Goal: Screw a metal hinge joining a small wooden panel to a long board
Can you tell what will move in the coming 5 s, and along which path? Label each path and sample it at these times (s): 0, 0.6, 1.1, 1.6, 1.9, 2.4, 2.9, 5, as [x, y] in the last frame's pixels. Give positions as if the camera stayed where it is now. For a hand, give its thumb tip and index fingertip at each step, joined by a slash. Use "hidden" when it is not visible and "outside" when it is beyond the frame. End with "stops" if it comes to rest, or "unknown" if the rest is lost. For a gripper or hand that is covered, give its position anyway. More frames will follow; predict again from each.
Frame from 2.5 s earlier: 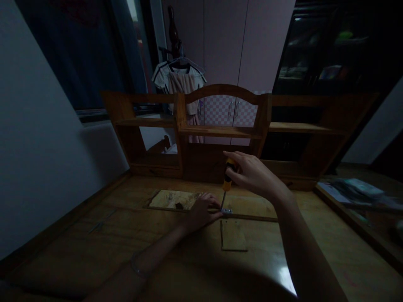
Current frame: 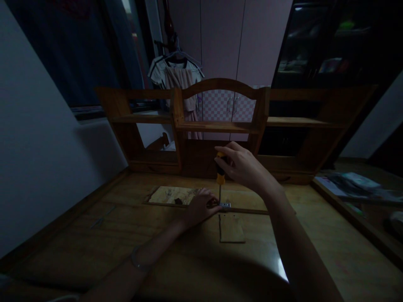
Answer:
yellow and black screwdriver: [220, 175] [222, 175] [222, 173] [225, 172] [224, 173] [223, 172] [223, 172] [286, 155]
left hand: [222, 208]/[216, 205] [222, 214]/[217, 199] [218, 213]/[217, 191] [217, 210]/[217, 192] [217, 208]/[216, 192] [218, 211]/[216, 191] [216, 210]/[217, 205] unknown
right hand: [219, 160]/[215, 151] [221, 161]/[217, 151] [228, 156]/[223, 153] [227, 156]/[228, 154] [225, 157]/[229, 153] [225, 157]/[226, 153] [224, 156]/[225, 152] [298, 132]/[303, 123]

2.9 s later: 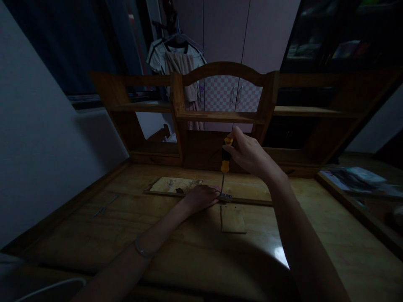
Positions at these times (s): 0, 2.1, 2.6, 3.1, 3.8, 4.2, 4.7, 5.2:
yellow and black screwdriver: [225, 163] [295, 144] [299, 145] [290, 146] [267, 152] [261, 159] [247, 161] [244, 162]
right hand: [227, 146]/[228, 142] [313, 118]/[319, 108] [319, 115]/[323, 103] [304, 120]/[310, 107] [276, 128]/[276, 118] [267, 136]/[266, 128] [254, 142]/[251, 140] [250, 143]/[247, 141]

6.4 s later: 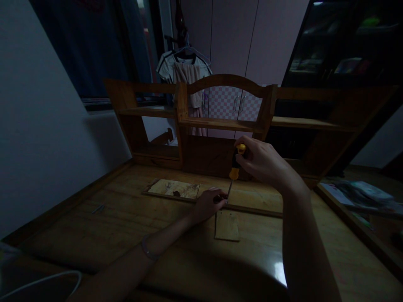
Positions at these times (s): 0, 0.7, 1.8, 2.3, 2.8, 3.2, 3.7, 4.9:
left hand: [227, 201]/[228, 198] [226, 214]/[220, 188] stops
right hand: [240, 156]/[236, 150] [235, 154]/[236, 151] [230, 152]/[229, 144] [237, 151]/[235, 151] [233, 150]/[228, 147] [237, 149]/[235, 151] [234, 151]/[236, 150] [237, 148]/[235, 147]

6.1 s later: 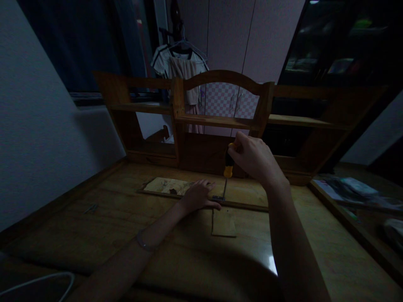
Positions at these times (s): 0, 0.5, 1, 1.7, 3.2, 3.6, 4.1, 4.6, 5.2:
right hand: [233, 147]/[236, 149] [228, 147]/[229, 146] [230, 146]/[228, 146] [238, 149]/[233, 145] [237, 149]/[235, 149] [240, 150]/[237, 148] [233, 150]/[230, 148] stops

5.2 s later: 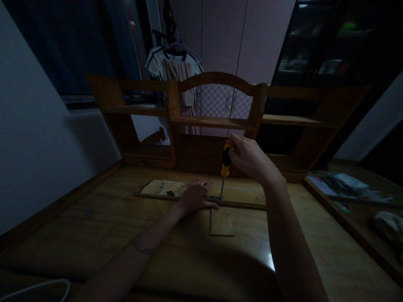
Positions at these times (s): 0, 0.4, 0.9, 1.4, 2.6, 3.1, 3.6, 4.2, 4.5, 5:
right hand: [233, 150]/[227, 147] [232, 149]/[230, 148] [231, 147]/[230, 149] [234, 150]/[230, 148] [234, 151]/[231, 149] [232, 149]/[231, 149] [229, 146]/[229, 149] [226, 145]/[232, 152] [224, 150]/[224, 151] [224, 153]/[223, 149]

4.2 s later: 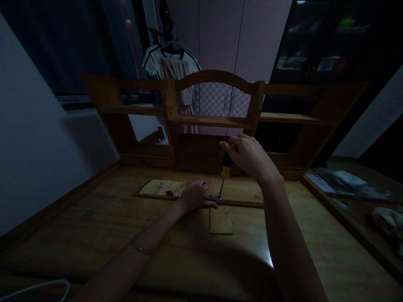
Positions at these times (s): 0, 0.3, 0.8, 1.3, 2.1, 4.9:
right hand: [224, 144]/[230, 151] [222, 148]/[222, 150] [223, 152]/[221, 148] [220, 154]/[219, 149] [221, 155]/[222, 149] unknown

